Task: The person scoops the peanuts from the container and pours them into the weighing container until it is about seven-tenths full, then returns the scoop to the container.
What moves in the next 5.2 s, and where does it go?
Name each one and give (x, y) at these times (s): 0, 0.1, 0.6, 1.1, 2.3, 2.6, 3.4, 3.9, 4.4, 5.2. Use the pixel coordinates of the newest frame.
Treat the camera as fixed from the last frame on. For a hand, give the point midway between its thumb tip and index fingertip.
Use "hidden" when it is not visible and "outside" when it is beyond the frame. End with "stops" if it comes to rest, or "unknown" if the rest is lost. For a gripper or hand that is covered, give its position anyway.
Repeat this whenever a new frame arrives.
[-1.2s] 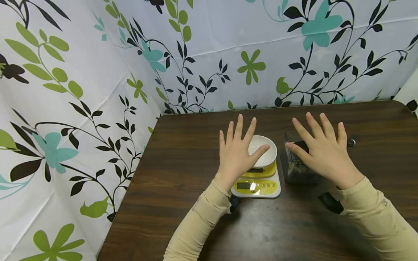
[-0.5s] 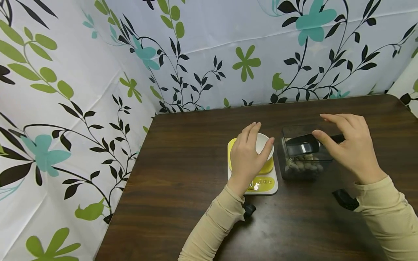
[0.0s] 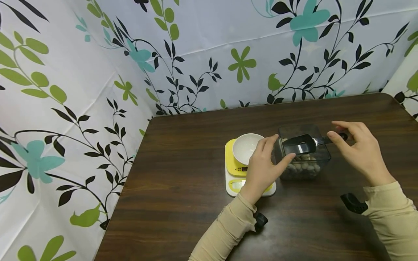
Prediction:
black plastic scoop: (308, 143) (308, 143) (309, 142) (311, 135) (309, 136) (308, 136) (305, 137) (305, 141) (306, 141) (301, 141)
left hand: (281, 145) (284, 147) (288, 150) stops
right hand: (326, 128) (325, 129) (325, 134) (330, 127) (311, 127) (312, 126) (315, 127) (315, 134) (318, 136) (312, 136)

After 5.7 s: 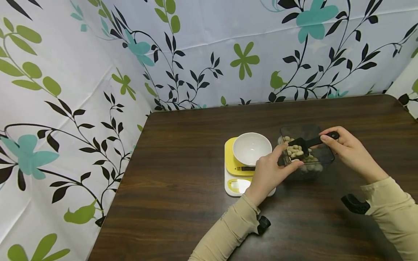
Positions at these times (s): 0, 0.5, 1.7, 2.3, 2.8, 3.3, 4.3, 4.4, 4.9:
black plastic scoop: (308, 144) (308, 144) (317, 145) (322, 143) (324, 137) (310, 127) (275, 130) (275, 131) (272, 134)
scoopful of peanuts: (295, 151) (295, 150) (301, 149) (306, 145) (308, 140) (293, 129) (260, 133) (259, 135) (256, 138)
left hand: (291, 153) (291, 152) (291, 151) (291, 151) (289, 149) (279, 143) (244, 147) (243, 148) (244, 150)
right hand: (317, 136) (318, 137) (336, 140) (344, 140) (347, 135) (333, 124) (291, 126) (290, 127) (287, 129)

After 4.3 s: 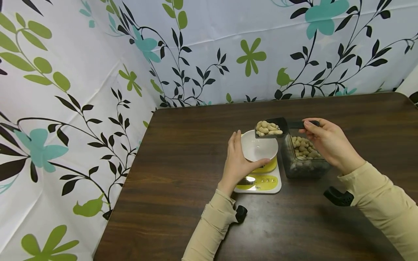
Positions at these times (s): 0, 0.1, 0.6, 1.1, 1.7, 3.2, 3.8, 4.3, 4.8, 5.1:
black plastic scoop: (283, 127) (282, 128) (279, 131) (276, 136) (275, 139) (291, 125) (333, 121) (329, 129) (326, 133) (324, 134)
scoopful of peanuts: (268, 129) (267, 131) (264, 135) (263, 141) (258, 151) stops
left hand: (250, 144) (249, 145) (250, 147) (251, 148) (250, 147) (258, 140) (290, 142) (298, 146) stops
right hand: (299, 123) (297, 124) (294, 126) (289, 129) (284, 130) (307, 114) (353, 107) (339, 118) (326, 126) (324, 126)

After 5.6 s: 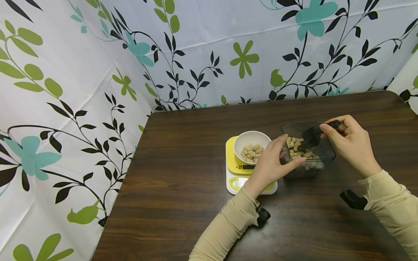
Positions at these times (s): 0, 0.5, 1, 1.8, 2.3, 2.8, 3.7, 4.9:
black plastic scoop: (315, 135) (311, 139) (311, 136) (308, 140) (309, 139) (313, 139) (318, 139) (284, 124)
scoopful of peanuts: hidden hidden hidden (290, 147) (293, 146) (294, 145) (296, 141) (263, 129)
left hand: (292, 146) (291, 146) (290, 145) (291, 145) (291, 145) (290, 144) (291, 144) (251, 137)
right hand: (318, 127) (321, 130) (319, 128) (320, 131) (324, 131) (331, 131) (340, 135) (301, 119)

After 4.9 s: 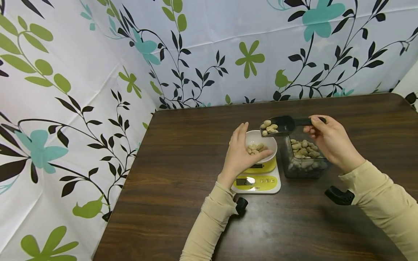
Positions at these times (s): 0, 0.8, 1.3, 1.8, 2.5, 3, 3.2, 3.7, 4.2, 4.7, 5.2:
black plastic scoop: (289, 124) (283, 131) (282, 134) (285, 128) (287, 125) (321, 113) (336, 115) (332, 126) (326, 138) (323, 144) (326, 143)
scoopful of peanuts: (268, 128) (265, 138) (262, 145) (259, 148) stops
left hand: (256, 136) (250, 146) (250, 147) (250, 147) (250, 142) (273, 133) unknown
right hand: (306, 119) (297, 123) (294, 123) (299, 120) (304, 116) (345, 98) (358, 95) (342, 107) (322, 120) (319, 130) (324, 136)

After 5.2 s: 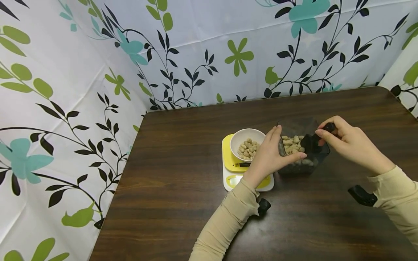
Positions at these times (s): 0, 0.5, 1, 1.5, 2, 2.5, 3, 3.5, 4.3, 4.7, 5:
right hand: (313, 132) (313, 130) (321, 132) (321, 130) (319, 131) (320, 130) (322, 130) (330, 129) (333, 130) stops

